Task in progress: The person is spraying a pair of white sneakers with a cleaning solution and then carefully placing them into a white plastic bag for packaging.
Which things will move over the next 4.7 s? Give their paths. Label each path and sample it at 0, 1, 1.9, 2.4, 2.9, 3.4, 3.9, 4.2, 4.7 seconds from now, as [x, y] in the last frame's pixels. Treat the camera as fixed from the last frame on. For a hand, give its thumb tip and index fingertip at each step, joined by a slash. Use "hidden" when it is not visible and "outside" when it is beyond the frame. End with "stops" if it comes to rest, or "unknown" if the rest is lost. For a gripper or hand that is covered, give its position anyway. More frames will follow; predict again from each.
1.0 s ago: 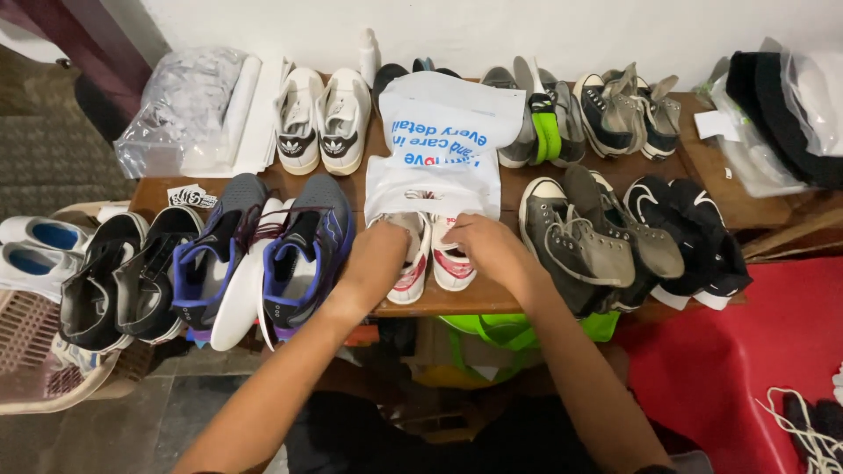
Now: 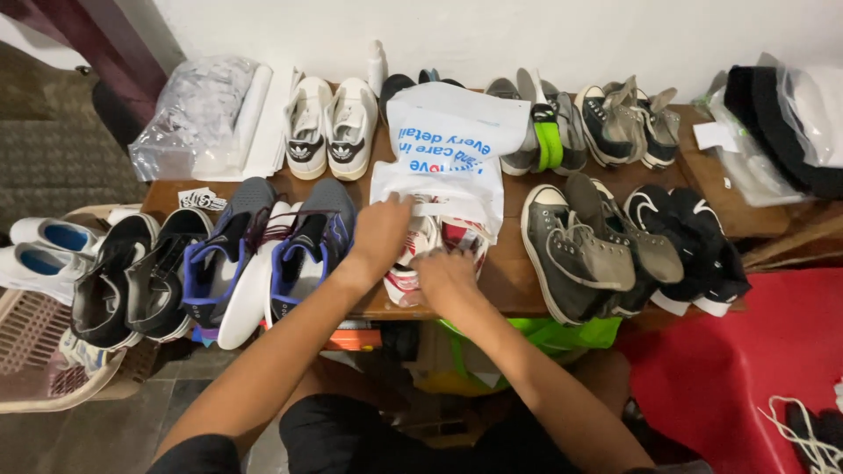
white sneaker with red trim: [410, 261] [411, 257] [415, 256] [415, 255] [421, 252] stops
white sneaker with red trim: [461, 242] [466, 240] [469, 239] [470, 238] [475, 232] [475, 228] stops
left hand: [397, 217]/[408, 205] [387, 217]/[387, 214] [388, 245]/[388, 215] [401, 250]/[390, 212] [388, 231]/[391, 206] [393, 233]/[396, 202] [400, 240]/[385, 197] [397, 230]/[383, 206] [402, 261]/[391, 244]
right hand: [408, 298]/[411, 269] [419, 293]/[423, 270] [421, 294]/[424, 269] [423, 295]/[427, 271] [427, 287]/[432, 264] [428, 283]/[436, 263] stops

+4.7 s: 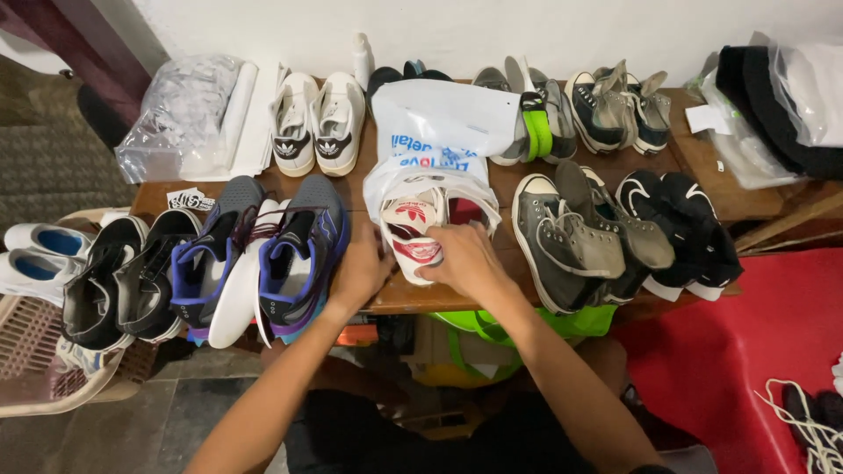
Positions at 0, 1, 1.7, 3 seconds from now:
white sneaker with red trim: [465, 216] [462, 247] stops
left hand: [393, 254]/[381, 238] [397, 225]/[388, 189] [383, 233]/[379, 212] [378, 260]/[372, 258]
right hand: [422, 273]/[428, 253] [475, 219]/[473, 192] [501, 232]/[494, 214] [483, 246]/[487, 245]

